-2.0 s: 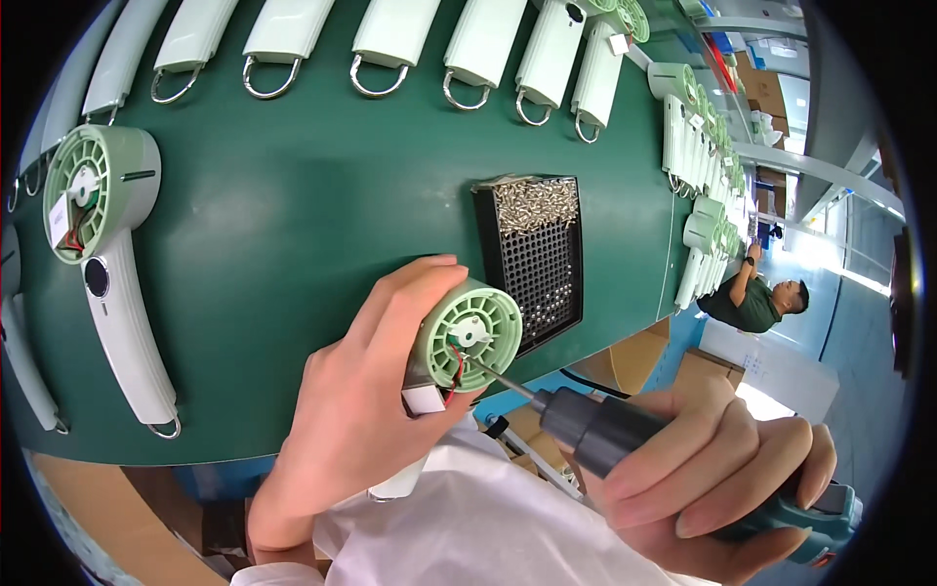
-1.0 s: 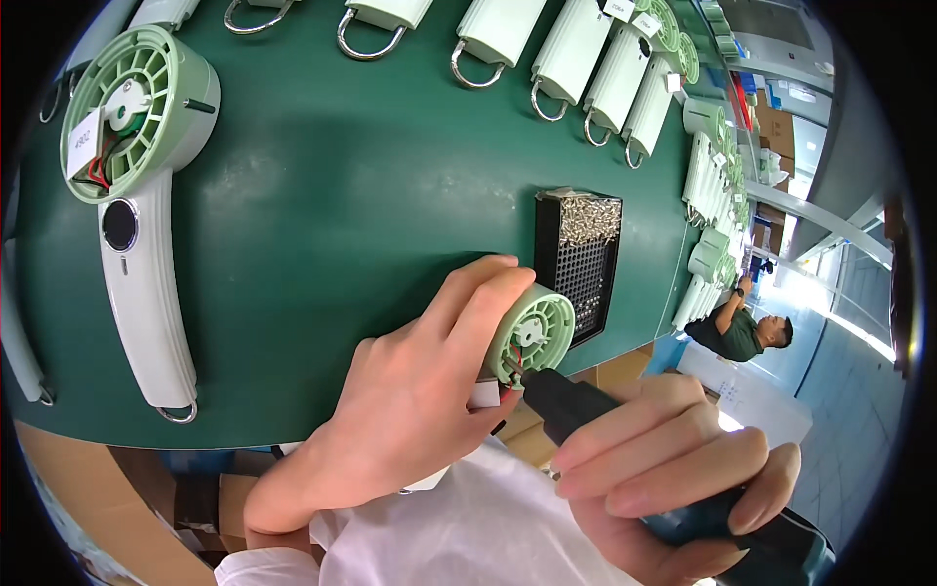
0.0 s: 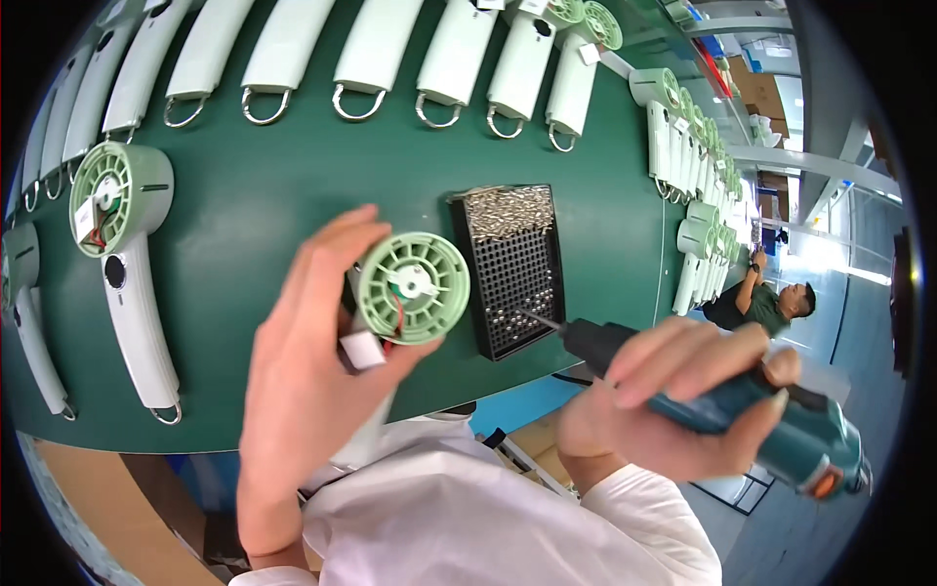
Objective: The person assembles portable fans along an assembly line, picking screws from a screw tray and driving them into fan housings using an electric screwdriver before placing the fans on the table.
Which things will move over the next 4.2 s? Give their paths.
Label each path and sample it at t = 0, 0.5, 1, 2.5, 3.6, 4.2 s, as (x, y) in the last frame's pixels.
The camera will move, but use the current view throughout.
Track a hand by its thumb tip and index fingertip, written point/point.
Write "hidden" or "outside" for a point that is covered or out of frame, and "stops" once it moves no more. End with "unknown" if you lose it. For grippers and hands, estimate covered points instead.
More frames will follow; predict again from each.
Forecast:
teal electric screwdriver: (720, 401) (697, 376) (693, 404) (613, 493) (706, 313) (692, 295)
white and green handheld fan: (378, 352) (355, 344) (345, 336) (327, 277) (330, 281) hidden
left hand: (407, 341)/(376, 231) (377, 380)/(319, 336) (367, 370)/(321, 338) (391, 297)/(390, 281) (385, 305)/(374, 272) unknown
right hand: (777, 424)/(781, 361) (706, 379)/(697, 325) (684, 392)/(685, 344) (665, 540)/(666, 470) (690, 275)/(696, 270) (694, 263)/(687, 251)

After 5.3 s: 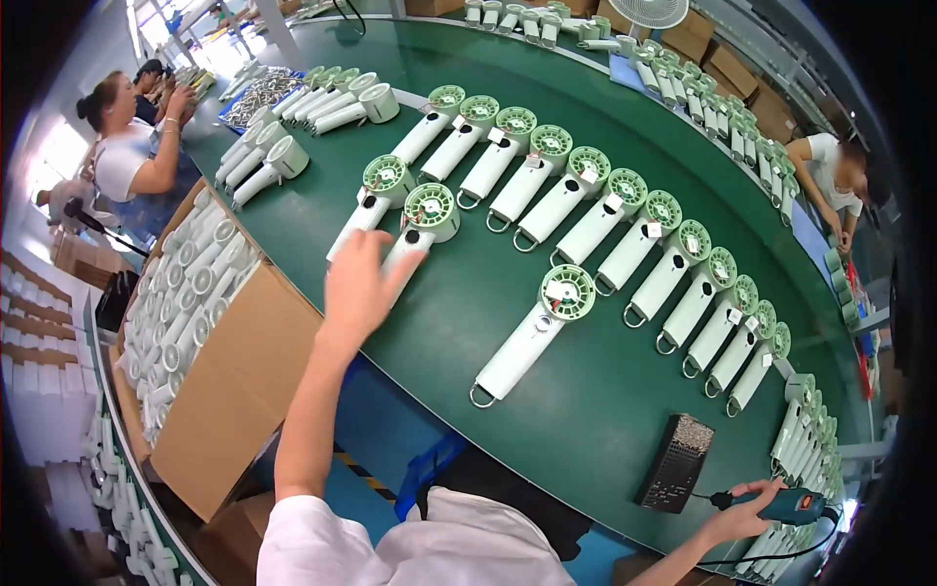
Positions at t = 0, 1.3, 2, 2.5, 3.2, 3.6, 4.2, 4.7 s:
white and green handheld fan: (410, 246) (458, 283) (469, 286) (463, 261) (390, 230) stops
left hand: (408, 253)/(380, 239) (474, 305)/(436, 268) (477, 308)/(445, 267) (465, 288)/(434, 253) (428, 261)/(399, 236) (419, 258)/(392, 241) (379, 240)/(359, 220) (393, 249)/(372, 228)
right hand: (779, 480)/(763, 482) (776, 485)/(779, 478) (777, 485)/(777, 479) (776, 488)/(777, 480) (755, 477)/(758, 481) (754, 475)/(757, 480) (758, 484)/(759, 480) (773, 483)/(775, 475)

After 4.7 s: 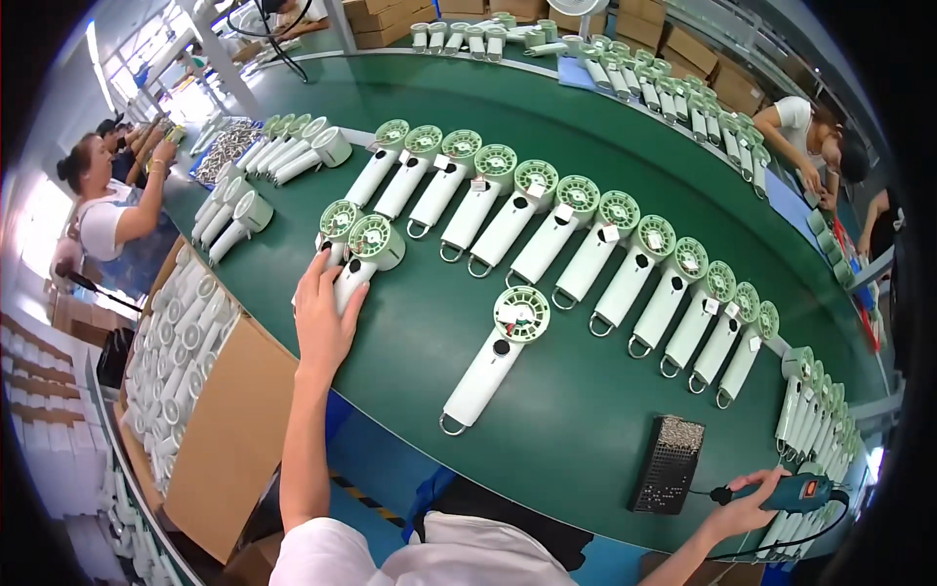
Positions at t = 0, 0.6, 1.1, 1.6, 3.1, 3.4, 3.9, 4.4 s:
teal electric screwdriver: (780, 492) (775, 496) (772, 503) (768, 501) (771, 516) (774, 515) (773, 511) (771, 507)
white and green handheld fan: (496, 356) (496, 356) (496, 356) (496, 356) (497, 355) (530, 420) (574, 453) (580, 451)
left hand: (360, 288)/(338, 270) (346, 284)/(331, 252) (346, 283)/(333, 252) (341, 278)/(330, 254) (530, 346)/(509, 283) (560, 420)/(565, 354) (606, 462)/(621, 396) (616, 458)/(630, 394)
right hand: (778, 470)/(780, 462) (771, 473)/(772, 467) (766, 477)/(768, 474) (762, 474)/(763, 473) (771, 490)/(776, 480) (773, 488)/(772, 483) (774, 485)/(778, 476) (775, 482)/(777, 475)

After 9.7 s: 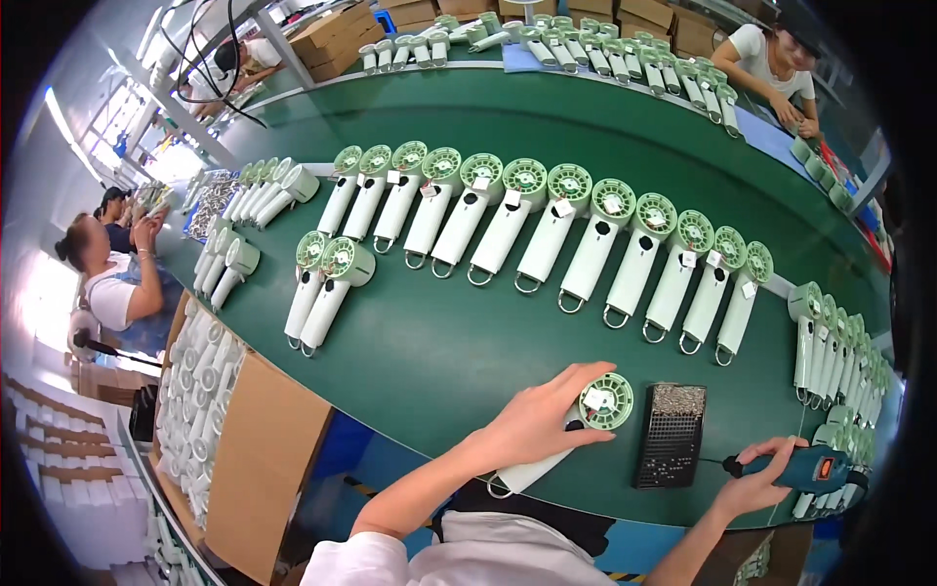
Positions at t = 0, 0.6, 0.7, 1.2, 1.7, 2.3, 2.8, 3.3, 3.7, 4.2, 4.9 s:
teal electric screwdriver: (794, 467) (795, 469) (794, 473) (809, 526) hidden hidden hidden hidden hidden hidden (750, 486)
white and green handheld fan: (567, 434) (567, 435) (568, 432) (603, 408) (572, 432) (581, 423) (604, 411) (571, 435) (562, 439) (566, 441) (584, 456)
left hand: (607, 436)/(613, 367) (607, 444)/(614, 373) (607, 439)/(615, 370) (591, 435)/(591, 368) (594, 434)/(592, 366) (594, 442)/(593, 372) (594, 444)/(594, 372) (596, 442)/(596, 371) (588, 438)/(589, 369) (590, 447)/(601, 375) (595, 463)/(614, 396)
right hand: (790, 440)/(795, 430) (788, 442)/(791, 431) (787, 442)/(788, 431) (804, 491)/(814, 491) unknown

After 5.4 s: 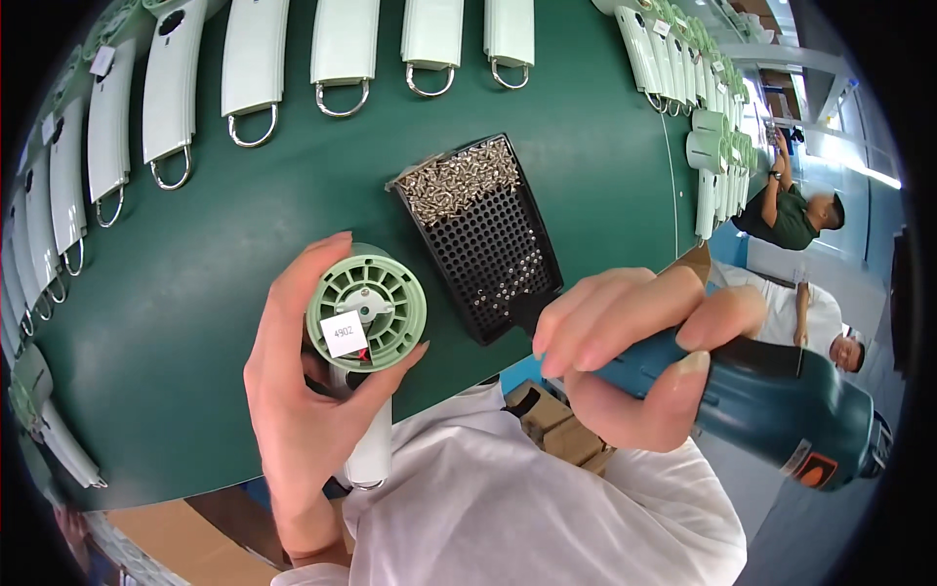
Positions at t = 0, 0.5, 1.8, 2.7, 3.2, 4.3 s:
teal electric screwdriver: (710, 381) (725, 445) (648, 506) (730, 456) (725, 351) (659, 525)
white and green handheld fan: (362, 374) (394, 399) (392, 403) (396, 397) (394, 398) (401, 398)
left hand: (390, 347)/(338, 247) (435, 376)/(394, 282) (439, 380)/(403, 283) (437, 377)/(399, 287) stops
right hand: (692, 373)/(703, 314) (788, 491)/(812, 411) (643, 526)/(699, 396) (796, 513)/(843, 440) (744, 339)/(741, 282) outside/(749, 540)

